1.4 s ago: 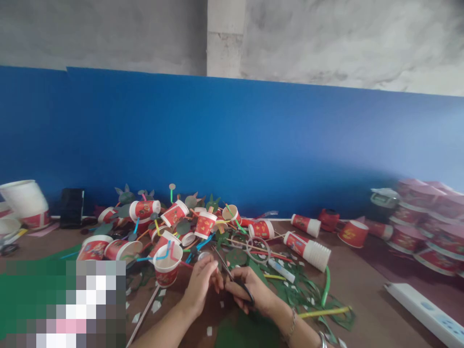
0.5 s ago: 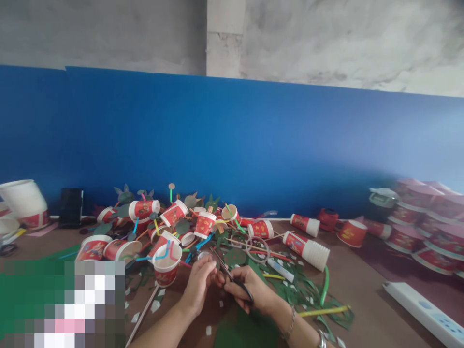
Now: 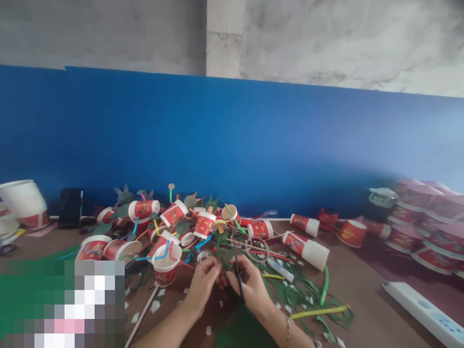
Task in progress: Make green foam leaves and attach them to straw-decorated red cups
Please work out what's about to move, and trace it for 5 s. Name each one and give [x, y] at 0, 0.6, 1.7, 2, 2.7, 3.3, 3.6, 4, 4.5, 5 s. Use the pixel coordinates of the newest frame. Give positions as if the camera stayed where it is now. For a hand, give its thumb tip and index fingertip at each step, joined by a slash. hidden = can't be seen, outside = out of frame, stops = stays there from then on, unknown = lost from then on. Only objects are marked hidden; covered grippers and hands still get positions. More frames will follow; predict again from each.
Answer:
black-handled scissors: [238, 273] [240, 261] [246, 257] [235, 268] [228, 275] stops
left hand: [223, 264]/[221, 276] [222, 272]/[222, 274] [234, 269]/[227, 277] [219, 256]/[215, 264] [220, 256]/[214, 268] [221, 258]/[215, 270] [222, 259]/[215, 271] [223, 259]/[217, 270] stops
right hand: [225, 274]/[230, 270] [234, 271]/[237, 274] [236, 260]/[239, 264] [224, 276]/[227, 276] [218, 288]/[223, 291] [217, 286]/[223, 290] [217, 285]/[223, 288] [217, 285]/[223, 289] stops

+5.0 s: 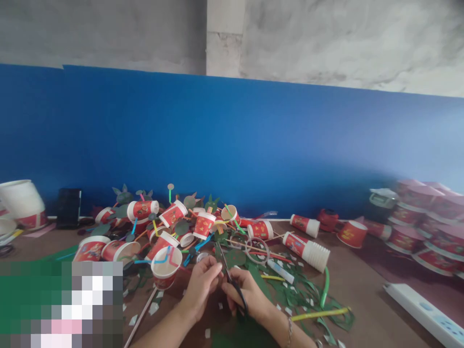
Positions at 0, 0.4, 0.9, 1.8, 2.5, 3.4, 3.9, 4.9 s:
black-handled scissors: [228, 275] [228, 275] [228, 274] [231, 272] [240, 263] [232, 273] [242, 262] [229, 276]
right hand: [218, 286]/[226, 290] [217, 286]/[225, 291] [218, 285]/[225, 290] [219, 282]/[227, 286] [229, 265]/[232, 272] [218, 280]/[225, 284] [229, 264]/[231, 269] [219, 288]/[222, 291]

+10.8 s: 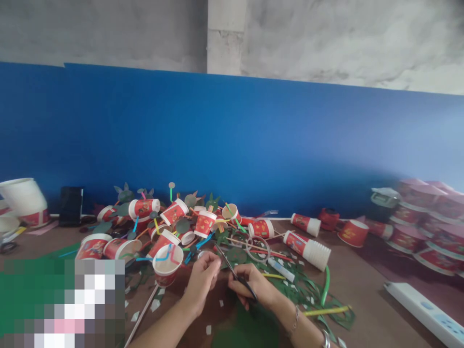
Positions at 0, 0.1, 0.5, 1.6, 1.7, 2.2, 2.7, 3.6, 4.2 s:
black-handled scissors: [233, 273] [234, 273] [234, 272] [239, 266] [240, 262] [237, 263] [234, 267] [231, 275] [233, 271]
left hand: [223, 259]/[217, 267] [223, 260]/[218, 267] [223, 260]/[218, 268] [217, 257]/[219, 258] [220, 261]/[218, 258] [226, 261]/[222, 268] [221, 260]/[217, 264] [221, 262]/[216, 269] [221, 261]/[216, 269]
right hand: [226, 285]/[231, 288] [227, 286]/[232, 289] [227, 286]/[232, 289] [226, 272]/[231, 275] [230, 266]/[233, 271] [227, 267]/[231, 274] [224, 277]/[227, 279] [222, 288]/[227, 287] [224, 277]/[230, 282]

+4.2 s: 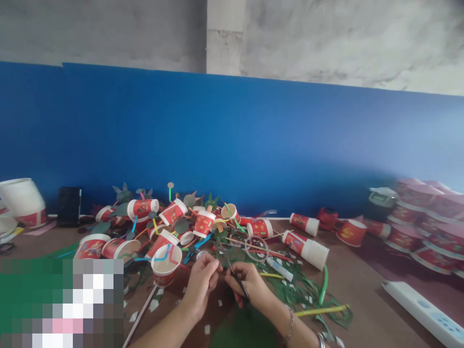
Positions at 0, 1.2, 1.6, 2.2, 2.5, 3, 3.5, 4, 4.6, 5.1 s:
black-handled scissors: [232, 271] [244, 246] [242, 245] [242, 254] [242, 260] [234, 267] [233, 268] [234, 268] [245, 277] [252, 294]
green foam sheet scrap: [236, 256] [236, 256] [225, 255] [225, 250] [213, 246] [214, 250] [214, 250] [216, 254] [221, 284] [229, 303]
round green foam piece: hidden hidden hidden hidden hidden hidden hidden hidden [235, 258] [236, 271]
left hand: [219, 261]/[214, 269] [231, 302]/[237, 296] [232, 300]/[241, 295] [226, 260]/[225, 272] [214, 251]/[215, 266] [216, 254]/[213, 275] [216, 254]/[213, 276] [220, 257]/[213, 280] [206, 248]/[223, 262] [230, 269]/[223, 275]
right hand: [223, 277]/[228, 281] [247, 258]/[246, 250] [245, 257]/[244, 248] unknown

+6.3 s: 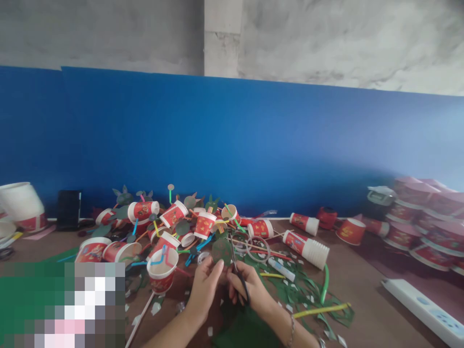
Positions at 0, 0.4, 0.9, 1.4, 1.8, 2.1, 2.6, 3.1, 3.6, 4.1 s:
left hand: [226, 260]/[225, 264] [226, 261]/[228, 264] [224, 260]/[227, 265] [226, 262]/[228, 271] [226, 260]/[229, 267] [222, 258]/[217, 275] [224, 260]/[223, 272] [221, 258]/[216, 274] [222, 258]/[221, 270] [219, 255]/[216, 272]

